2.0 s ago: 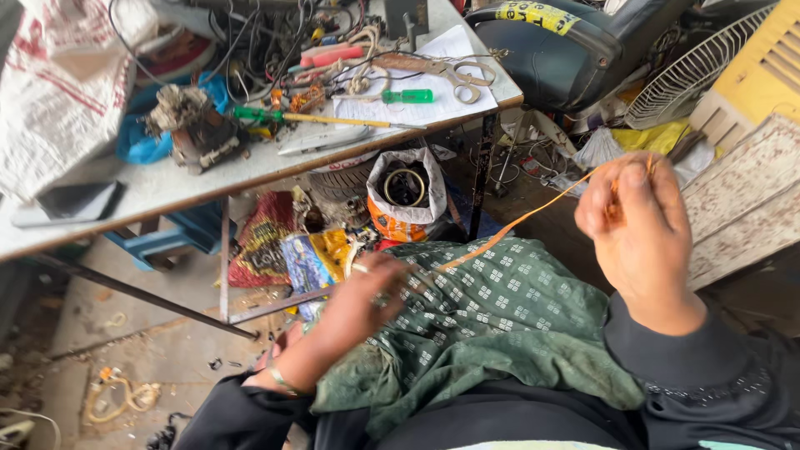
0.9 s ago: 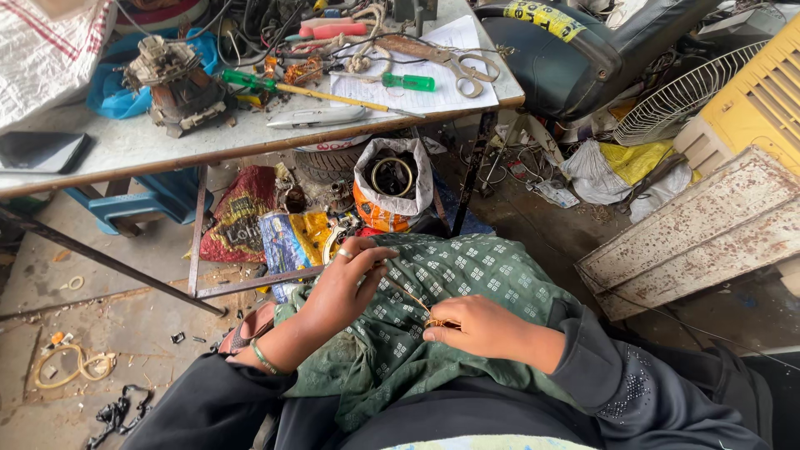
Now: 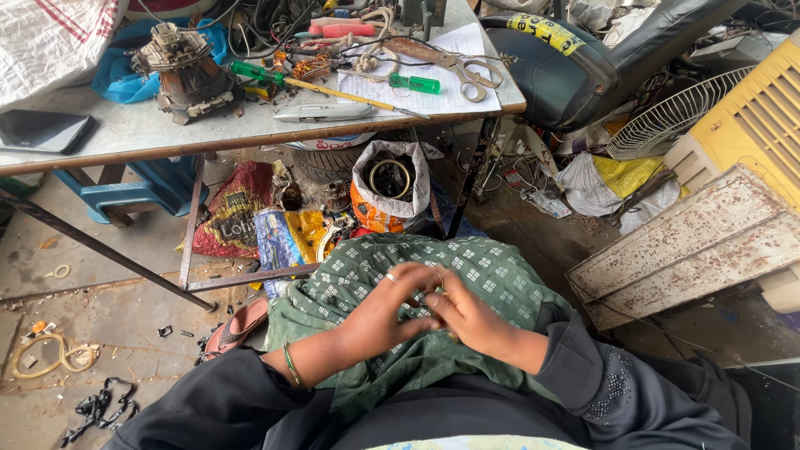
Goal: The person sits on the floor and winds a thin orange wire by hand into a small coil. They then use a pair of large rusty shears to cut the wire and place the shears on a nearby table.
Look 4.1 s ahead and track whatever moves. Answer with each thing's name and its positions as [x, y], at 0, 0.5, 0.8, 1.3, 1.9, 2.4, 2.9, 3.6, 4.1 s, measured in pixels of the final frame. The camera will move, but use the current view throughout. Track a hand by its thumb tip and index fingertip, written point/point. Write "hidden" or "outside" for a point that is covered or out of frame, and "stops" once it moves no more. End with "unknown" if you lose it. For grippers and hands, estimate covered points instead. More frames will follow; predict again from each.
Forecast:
thin orange copper wire coil: [438, 315] [441, 321] [450, 330] [467, 345] [443, 331] [423, 320] hidden hidden [426, 311]
left hand: [435, 329]/[438, 270] [423, 330]/[439, 307] [423, 328]/[445, 310] [419, 317]/[439, 299] [429, 344]/[439, 338] [434, 330]/[428, 287] [433, 327]/[436, 308] [428, 322]/[433, 317] [434, 319]/[427, 326]
right hand: [433, 296]/[428, 285] [422, 335]/[409, 297] [425, 330]/[415, 320] [432, 310]/[426, 313] [415, 363]/[404, 342] [424, 330]/[416, 309] [423, 323]/[414, 275] [412, 349]/[406, 292] [418, 340]/[409, 277]

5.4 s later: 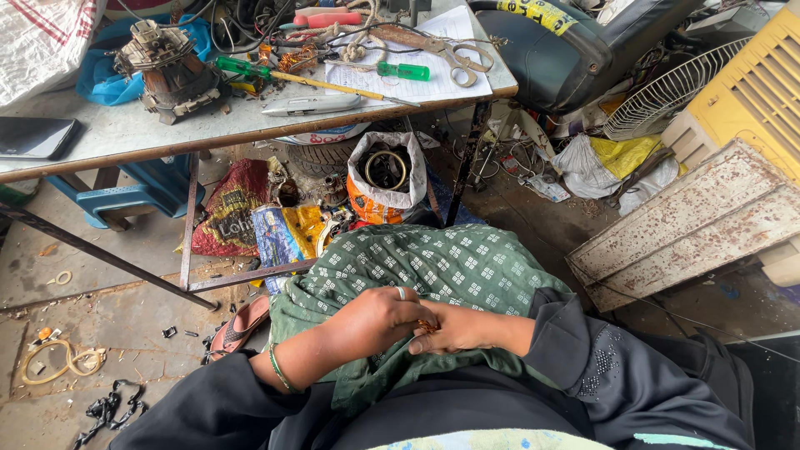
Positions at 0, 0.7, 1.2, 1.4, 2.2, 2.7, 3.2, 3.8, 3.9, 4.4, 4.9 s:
thin orange copper wire coil: [425, 328] [412, 318] [418, 303] [412, 304] [403, 276] [417, 292] [408, 307] [390, 283] [389, 284] [414, 293] [413, 316]
left hand: [417, 329]/[430, 322] [407, 333]/[423, 315] [405, 315]/[402, 298] [411, 318]/[413, 293] [405, 280]/[415, 282] [412, 294]/[412, 301] [412, 292]/[421, 297] [393, 289]/[403, 277] [394, 291]/[403, 277] [424, 301]/[436, 299] [419, 289]/[437, 299]
right hand: [411, 344]/[410, 338] [417, 331]/[419, 342] [416, 321]/[416, 301] [422, 306]/[421, 294] [420, 301]/[408, 270] [423, 312]/[413, 270] [432, 303]/[409, 282] [417, 321]/[398, 301] [416, 328]/[397, 314] [416, 328]/[411, 306] [427, 308]/[424, 301]

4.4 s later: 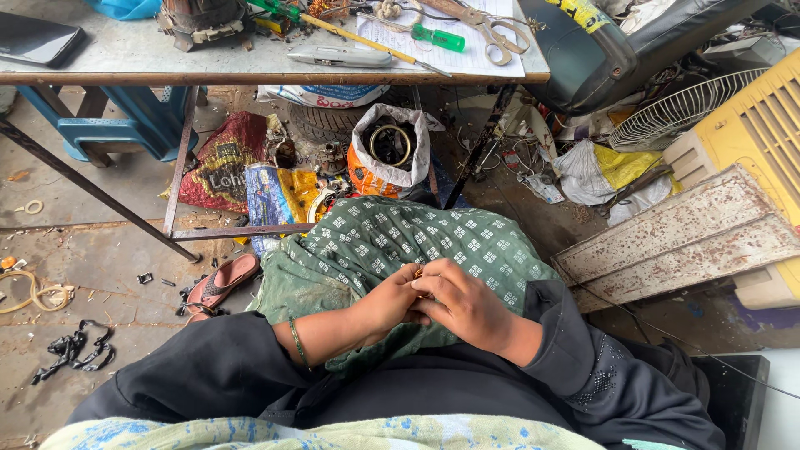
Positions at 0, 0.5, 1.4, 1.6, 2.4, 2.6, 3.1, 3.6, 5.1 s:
thin orange copper wire coil: [418, 273] [417, 295] [415, 272] [416, 280] [444, 257] [430, 272] [426, 293] hidden [421, 298]
left hand: [424, 281]/[436, 281] [426, 269]/[442, 281] [425, 282]/[430, 266] [427, 289]/[429, 259] [432, 290]/[436, 236] [434, 288]/[427, 224] [419, 295]/[423, 278] [425, 302]/[438, 273] [411, 302]/[422, 293]
right hand: [419, 307]/[417, 285] [432, 289]/[431, 281] [433, 307]/[420, 261] [436, 306]/[417, 271] [457, 263]/[443, 252] [442, 277]/[428, 271] [420, 293]/[414, 296] [427, 286]/[415, 288] [440, 291]/[438, 284]

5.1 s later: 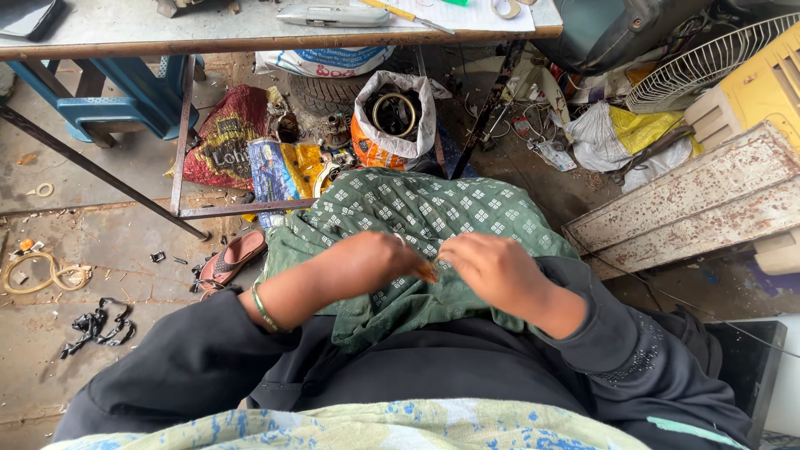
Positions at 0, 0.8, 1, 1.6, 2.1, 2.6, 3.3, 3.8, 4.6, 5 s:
thin orange copper wire coil: [424, 269] [414, 262] [434, 264] [427, 239] [424, 246] [407, 214] [420, 231] [436, 239] [408, 216] [410, 213]
small copper-wound bobbin: hidden hidden hidden hidden hidden [436, 258] hidden hidden [403, 269] [401, 252]
left hand: [414, 274]/[425, 264] [408, 259]/[416, 256] [417, 262]/[423, 264] [419, 249]/[428, 225] [416, 253]/[426, 234] [399, 218]/[406, 209] [413, 236]/[410, 229] [427, 245]/[429, 234] [413, 222]/[410, 207] [406, 213]/[401, 201]
right hand: [444, 262]/[441, 254] [430, 277]/[429, 265] [445, 247]/[444, 238] [442, 236]/[430, 260] [434, 249]/[427, 262] [427, 262]/[419, 250] [436, 267]/[437, 260] [447, 237]/[442, 227] [436, 250]/[421, 251] [426, 263]/[410, 245]

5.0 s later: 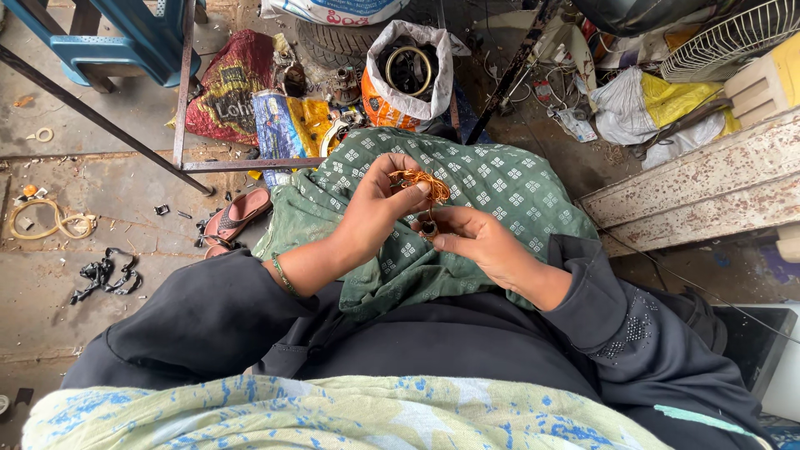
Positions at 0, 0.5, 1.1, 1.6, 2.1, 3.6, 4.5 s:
thin orange copper wire coil: [424, 185] [437, 204] [429, 233] [426, 209] [441, 222] [438, 231] [425, 200]
small copper-wound bobbin: [426, 229] [447, 256] [437, 254] [431, 224] hidden [479, 203] [473, 221]
left hand: [420, 185]/[415, 171] [431, 207]/[426, 193] [432, 241]/[432, 232] [421, 219]/[413, 202] [434, 218]/[443, 208] [429, 225]/[432, 216] [418, 204]/[402, 196]
right hand: [438, 239]/[421, 218] [443, 228]/[432, 223] [451, 231]/[450, 224] [441, 242]/[433, 233] [440, 232]/[429, 221] [489, 193]/[473, 185] [488, 213]/[488, 211]

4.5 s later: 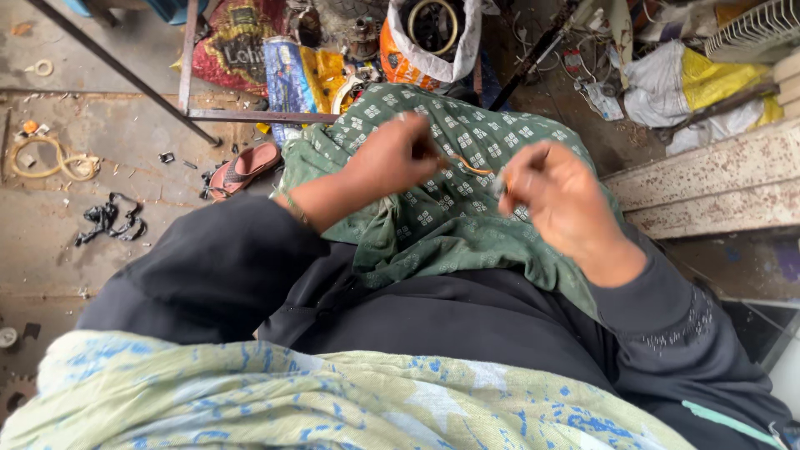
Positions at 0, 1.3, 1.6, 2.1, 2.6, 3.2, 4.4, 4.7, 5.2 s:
thin orange copper wire coil: [448, 160] [451, 217] [475, 154] [472, 177] [470, 200] [469, 166] [474, 163] [459, 267] [481, 185]
small copper-wound bobbin: [500, 186] hidden hidden [463, 203] [463, 210] [463, 217] [464, 233] [486, 210] [458, 223]
left hand: [439, 165]/[423, 154] [442, 203]/[440, 197] [452, 152]/[452, 144] [457, 204]/[456, 196] [450, 189]/[460, 186] [450, 166]/[451, 163] [456, 160]/[461, 160] [453, 245]/[458, 244] [460, 187]/[463, 184]
right hand: [518, 178]/[517, 176] [487, 198]/[494, 187] [469, 213]/[471, 205] [480, 206]/[486, 198] [483, 205]/[489, 195] [492, 211]/[480, 205] [485, 223]/[484, 218] [494, 194]/[494, 190] [474, 236]/[480, 227]

